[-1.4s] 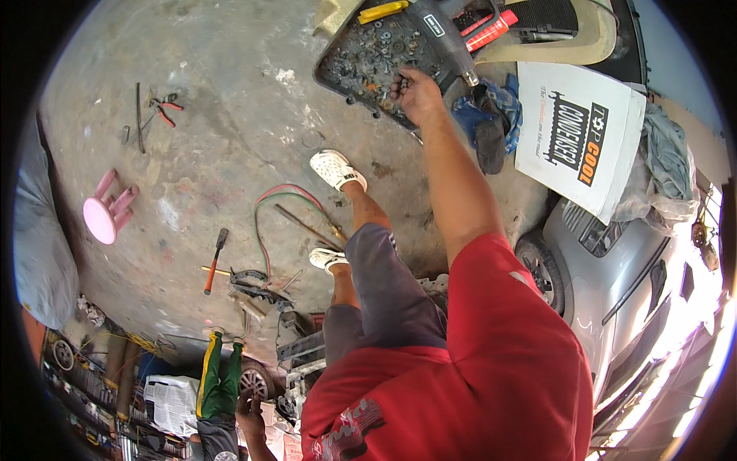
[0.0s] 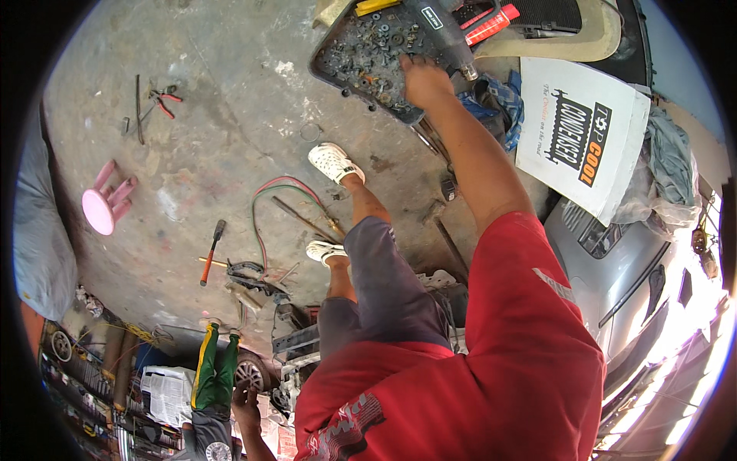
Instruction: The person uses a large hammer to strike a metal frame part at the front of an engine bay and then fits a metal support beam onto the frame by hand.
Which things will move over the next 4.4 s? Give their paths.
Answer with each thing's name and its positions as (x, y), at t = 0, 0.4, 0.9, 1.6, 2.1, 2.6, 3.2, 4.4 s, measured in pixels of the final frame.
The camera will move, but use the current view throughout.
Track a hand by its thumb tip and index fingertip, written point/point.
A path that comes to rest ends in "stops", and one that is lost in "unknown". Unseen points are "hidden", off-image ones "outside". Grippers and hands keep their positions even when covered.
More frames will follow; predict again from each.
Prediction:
left hand: (252, 389)/(249, 383) (251, 387)/(247, 381) (250, 388)/(246, 381) (246, 380)/(244, 374) (251, 381)/(248, 375) (257, 384)/(254, 378) (263, 385)/(263, 380) (265, 384)/(264, 381)
right hand: (406, 80)/(405, 64) (407, 74)/(412, 50) (409, 77)/(417, 55) (379, 105)/(386, 89) (389, 92)/(397, 69) (402, 85)/(407, 57) (381, 72)/(390, 43) (390, 43)/(393, 38)

